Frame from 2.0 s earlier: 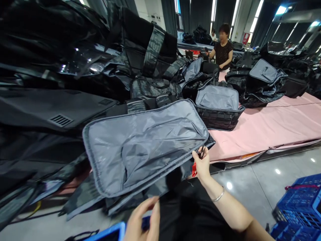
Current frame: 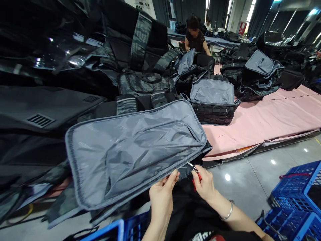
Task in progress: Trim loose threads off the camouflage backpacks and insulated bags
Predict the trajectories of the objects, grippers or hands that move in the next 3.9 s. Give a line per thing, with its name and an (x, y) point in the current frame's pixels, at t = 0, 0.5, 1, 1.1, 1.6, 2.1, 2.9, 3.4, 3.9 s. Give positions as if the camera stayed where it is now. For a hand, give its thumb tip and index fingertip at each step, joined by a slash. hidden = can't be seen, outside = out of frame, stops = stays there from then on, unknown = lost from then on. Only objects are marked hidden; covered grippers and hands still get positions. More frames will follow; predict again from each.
red-handled thread snips: (195, 171) (188, 175) (190, 175) (193, 174) (178, 170) (192, 167) (185, 162) (182, 163) (181, 173)
left hand: (178, 172)/(175, 172) (177, 173)/(174, 173) (175, 173)/(173, 174) (172, 173)/(172, 174) (170, 173)/(170, 172) (169, 173)/(171, 173) (168, 171)/(168, 169) stops
right hand: (195, 173)/(191, 171) (188, 178)/(185, 174) (189, 178)/(185, 176) (191, 176)/(186, 173) (177, 170)/(170, 169) (184, 170)/(185, 169) (186, 164)/(183, 159) (182, 165)/(180, 160) (179, 175)/(178, 172)

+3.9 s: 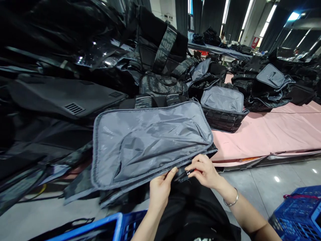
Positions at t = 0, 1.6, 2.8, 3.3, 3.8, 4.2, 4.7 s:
camouflage backpack with gray lining: (153, 145) (145, 151) (162, 145) (158, 146) (165, 171) (166, 168) (168, 172)
red-handled thread snips: (190, 172) (207, 170) (221, 156) (214, 149) (224, 165) (218, 165) hidden
left hand: (177, 169)/(176, 169) (147, 203)/(145, 202) (131, 202)/(132, 204) unknown
right hand: (187, 174)/(186, 171) (206, 167)/(205, 166) (212, 154)/(212, 147) (206, 150)/(207, 145) (216, 167)/(213, 165) (211, 165)/(211, 163) unknown

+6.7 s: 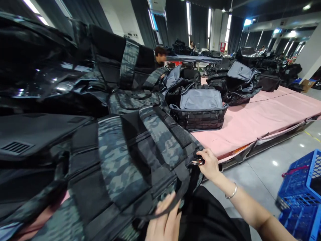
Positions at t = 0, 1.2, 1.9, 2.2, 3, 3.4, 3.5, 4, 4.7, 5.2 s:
camouflage backpack with gray lining: (133, 164) (124, 173) (125, 174) (130, 178) (112, 179) (108, 183) (115, 181) (110, 185) (108, 184) (102, 186)
red-handled thread snips: (200, 162) (195, 187) (194, 184) (197, 175) (176, 163) (165, 171) (145, 186) (59, 214) (51, 229) (52, 225)
left hand: (174, 206)/(176, 194) (140, 232)/(133, 236) (166, 209)/(176, 212) outside/(157, 240) (18, 238)/(24, 216) outside/(18, 229) outside/(16, 236) outside outside outside
right hand: (199, 159)/(197, 155) (186, 190)/(188, 185) (186, 189)/(188, 182) (189, 178)/(192, 173) (164, 164)/(168, 162) (168, 169)/(159, 163) (154, 181)/(136, 180) (65, 215)/(53, 217) (68, 223)/(59, 227) (62, 220)/(54, 226)

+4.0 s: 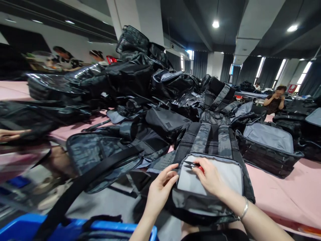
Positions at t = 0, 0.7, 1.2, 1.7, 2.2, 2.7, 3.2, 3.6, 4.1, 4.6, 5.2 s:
red-handled thread snips: (195, 166) (187, 172) (190, 169) (192, 171) (189, 173) (190, 174) (186, 174) (209, 166) (216, 165) (211, 173) (214, 175)
left hand: (178, 176)/(176, 167) (175, 173)/(176, 175) (165, 176)/(169, 177) (179, 184)/(181, 176) (177, 184)/(179, 177) (176, 177)/(178, 176) (176, 178)/(178, 177) (171, 181)/(174, 184) (195, 156)/(194, 160) (197, 158)/(194, 165) (195, 161)/(193, 163)
right hand: (196, 168)/(193, 166) (192, 174)/(189, 173) (193, 170)/(190, 171) (192, 175)/(191, 169) (191, 177)/(191, 175) (192, 177)/(191, 175) (188, 178)/(189, 177) (206, 167)/(204, 165) (212, 168)/(212, 163) (210, 176)/(208, 171) (214, 177)/(212, 173)

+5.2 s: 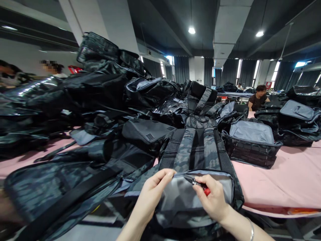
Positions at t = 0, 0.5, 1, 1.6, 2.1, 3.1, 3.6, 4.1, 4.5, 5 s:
camouflage backpack with gray lining: (196, 174) (196, 174) (198, 173) (199, 173) (199, 173) (200, 168) (197, 174) (194, 176) stops
red-handled thread snips: (198, 184) (205, 183) (206, 182) (194, 184) (202, 180) (243, 183) (238, 218) (205, 213) (194, 213) (201, 201)
left hand: (174, 174)/(174, 176) (176, 183)/(179, 179) (181, 178)/(187, 175) (173, 174)/(173, 174) (167, 172)/(172, 169) (168, 172)/(167, 184) outside/(190, 236) (189, 226)/(186, 217) (189, 230)/(186, 222) (172, 237)/(170, 234)
right hand: (197, 187)/(195, 182) (204, 186)/(202, 184) (204, 184)/(203, 181) (192, 185)/(191, 184) (200, 181)/(198, 178) (238, 184)/(241, 191) (232, 218)/(229, 211) (207, 217)/(201, 208) (197, 212)/(193, 212) (199, 205)/(197, 199)

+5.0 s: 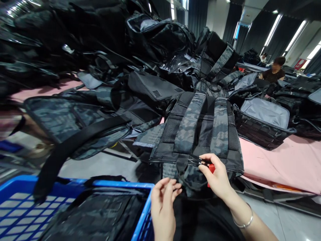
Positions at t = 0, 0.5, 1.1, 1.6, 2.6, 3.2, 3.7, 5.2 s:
red-handled thread snips: (203, 163) (205, 162) (194, 174) (218, 176) (197, 162) (207, 164) (204, 167) (205, 166)
left hand: (173, 184)/(171, 180) (188, 181)/(183, 176) (192, 180)/(189, 175) (189, 174)/(187, 166) (189, 171)/(186, 164) (189, 172)/(188, 164) (192, 170)/(189, 163) (192, 168)/(186, 162)
right hand: (201, 166)/(200, 160) (202, 166)/(201, 159) (196, 169)/(188, 169) (201, 180)/(203, 180) (198, 165)/(196, 161) (206, 167)/(204, 161) stops

